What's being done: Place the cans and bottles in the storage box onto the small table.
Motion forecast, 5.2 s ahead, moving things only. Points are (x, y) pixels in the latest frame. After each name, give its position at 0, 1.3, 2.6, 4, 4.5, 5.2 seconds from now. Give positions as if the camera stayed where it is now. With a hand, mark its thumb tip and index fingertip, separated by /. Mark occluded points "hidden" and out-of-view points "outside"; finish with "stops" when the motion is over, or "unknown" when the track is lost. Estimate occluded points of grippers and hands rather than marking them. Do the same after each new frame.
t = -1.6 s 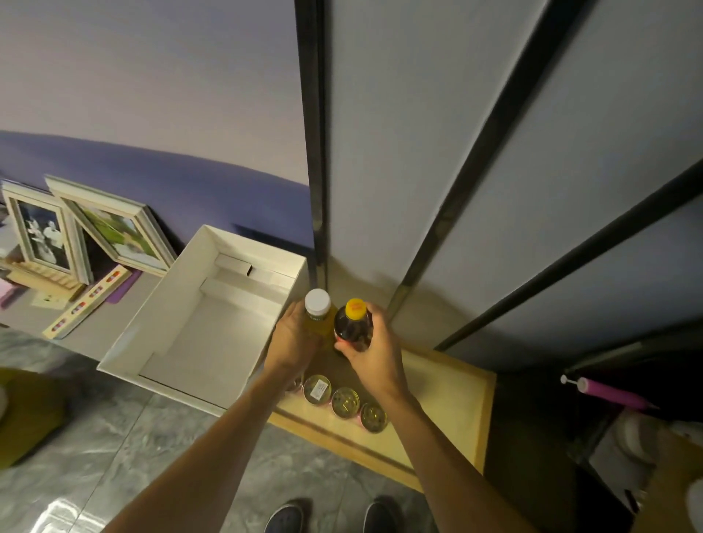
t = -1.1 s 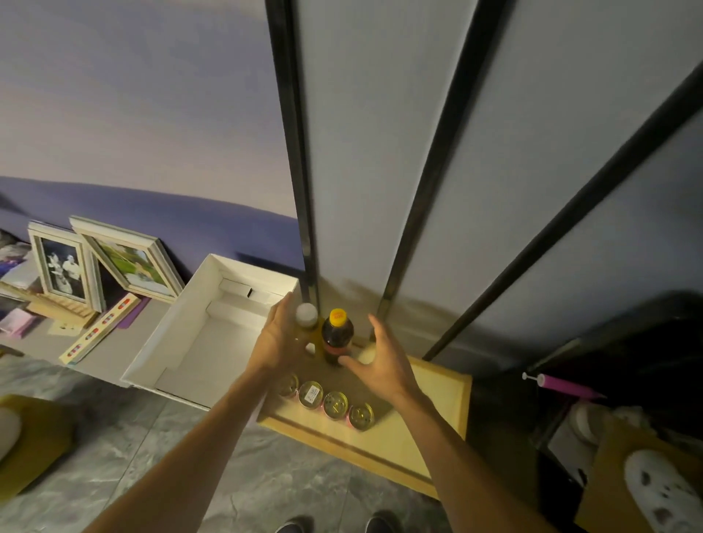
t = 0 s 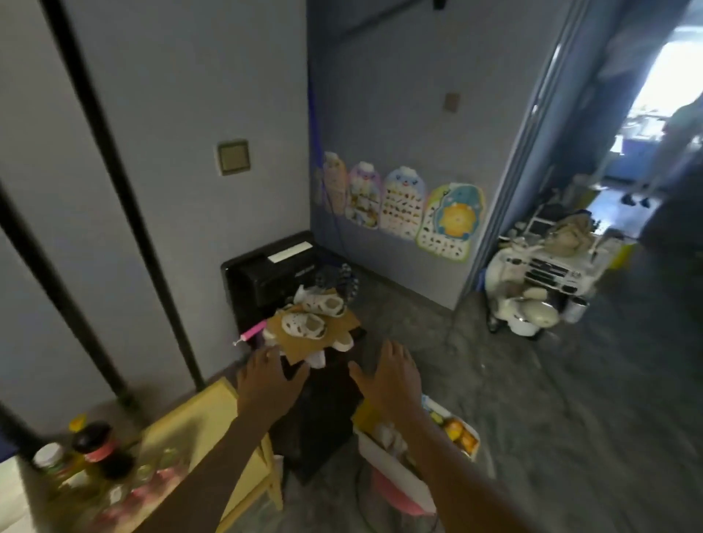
small white bottle with green label: hidden (439, 446) (429, 331) (140, 425) (145, 431) (145, 432)
small white bottle with green label: hidden (451, 468) (452, 339) (174, 406) (172, 421) (166, 416)
left hand: (308, 357)/(280, 345) (450, 460)/(431, 455) (442, 343)/(422, 327) (156, 426)/(138, 428) (155, 426)/(142, 438) (138, 388)/(102, 392)
right hand: (350, 357)/(381, 344) (441, 469)/(460, 467) (445, 348)/(456, 329) (173, 419)/(170, 403) (170, 430)/(170, 414) (152, 372)/(163, 350)

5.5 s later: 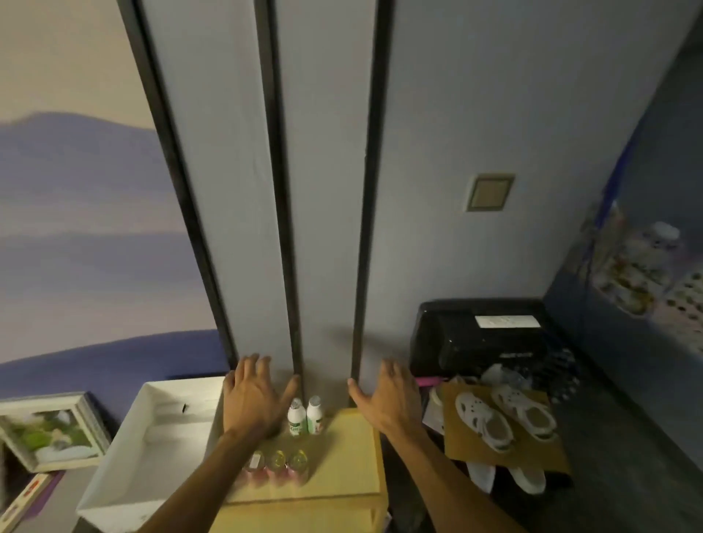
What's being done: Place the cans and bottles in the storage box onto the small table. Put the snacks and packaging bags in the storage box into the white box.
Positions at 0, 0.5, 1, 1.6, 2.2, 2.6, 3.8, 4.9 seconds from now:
small orange snack pack: outside outside outside outside outside outside (691, 504) (142, 372)
small orange snack pack: outside outside outside outside outside outside outside (164, 368)
left hand: (298, 373)/(271, 355) outside/(444, 469) outside outside outside outside outside/(668, 482) (140, 372)/(137, 373)
right hand: (348, 374)/(381, 354) outside outside outside outside outside outside (165, 372)/(181, 358)

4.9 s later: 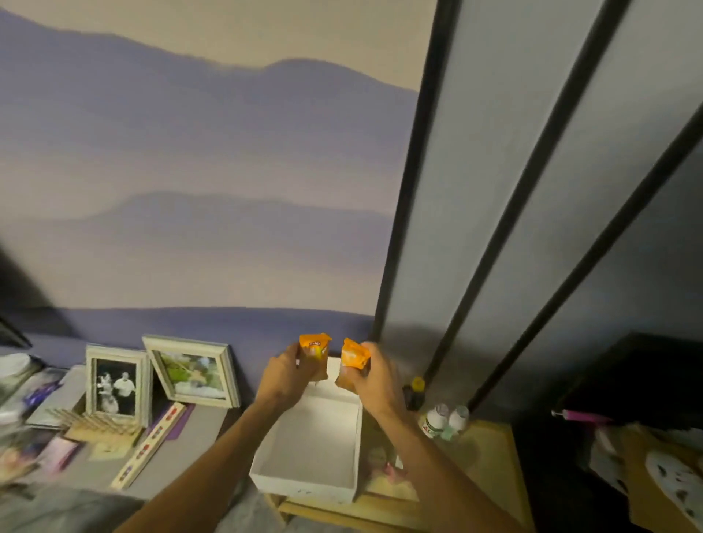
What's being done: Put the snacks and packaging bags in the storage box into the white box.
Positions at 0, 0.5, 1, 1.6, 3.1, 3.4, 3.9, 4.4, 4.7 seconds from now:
small orange snack pack: (314, 354) (311, 371) (308, 385) hidden hidden hidden hidden hidden hidden
small orange snack pack: (353, 362) (337, 379) (326, 393) stops

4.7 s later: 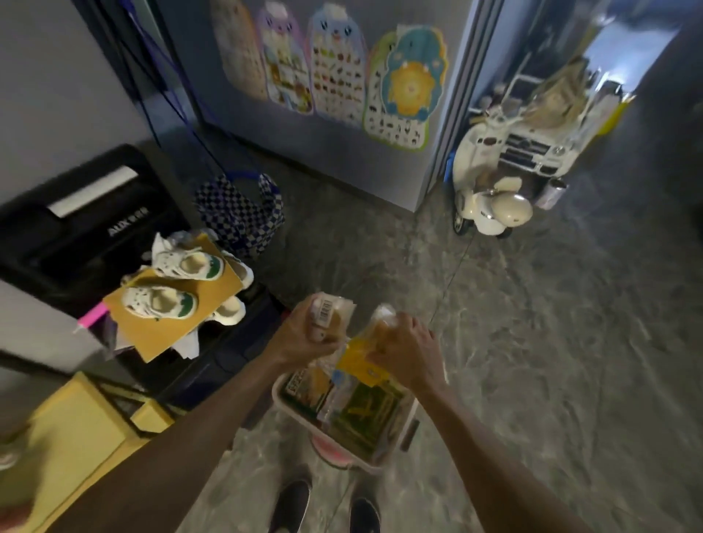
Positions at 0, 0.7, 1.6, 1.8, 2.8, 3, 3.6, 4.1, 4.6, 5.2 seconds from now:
clear and yellow pastry packet with barcode: (328, 319) outside outside outside outside outside outside stops
yellow and clear bread packet: (369, 351) (79, 367) outside outside outside outside outside stops
left hand: (337, 345)/(327, 298) (8, 409)/outside outside outside outside outside outside outside (237, 505)/(228, 441) (338, 361)/(323, 344)
right hand: (363, 354)/(392, 320) (63, 385)/(117, 283) outside outside outside outside outside outside outside (362, 396)/(398, 393)

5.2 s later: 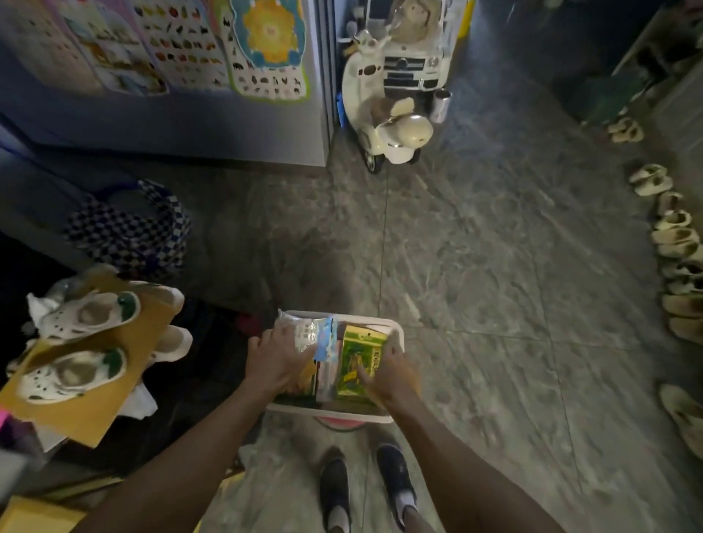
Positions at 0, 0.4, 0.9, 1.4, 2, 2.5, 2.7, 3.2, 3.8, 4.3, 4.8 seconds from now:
blue and white snack bag: (309, 335) (309, 335) (318, 341) (304, 318) (232, 214) outside outside hidden hidden outside outside
flat green and yellow packet: (358, 362) (358, 362) (363, 361) (368, 341) (362, 255) (194, 334) outside hidden outside outside outside
left hand: (317, 341)/(294, 331) (322, 343)/(302, 315) (311, 356)/(303, 339) (308, 334)/(285, 324) (243, 227)/(193, 219) outside outside unknown
right hand: (355, 361)/(386, 342) (330, 359)/(373, 343) (337, 361)/(376, 339) (357, 334)/(360, 319) (348, 235)/(344, 223) (191, 339)/(171, 289) outside unknown

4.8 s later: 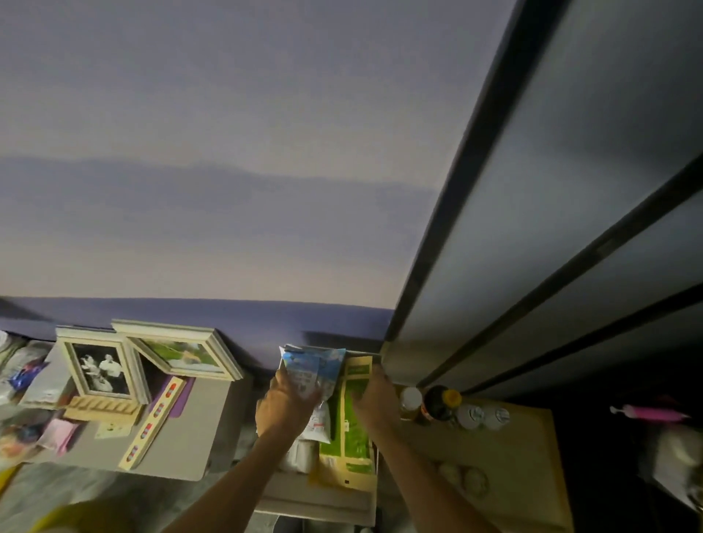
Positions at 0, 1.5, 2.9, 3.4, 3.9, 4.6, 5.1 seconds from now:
blue and white snack bag: (312, 385) hidden hidden hidden hidden hidden outside
left hand: (324, 384)/(287, 368) outside outside outside outside outside outside

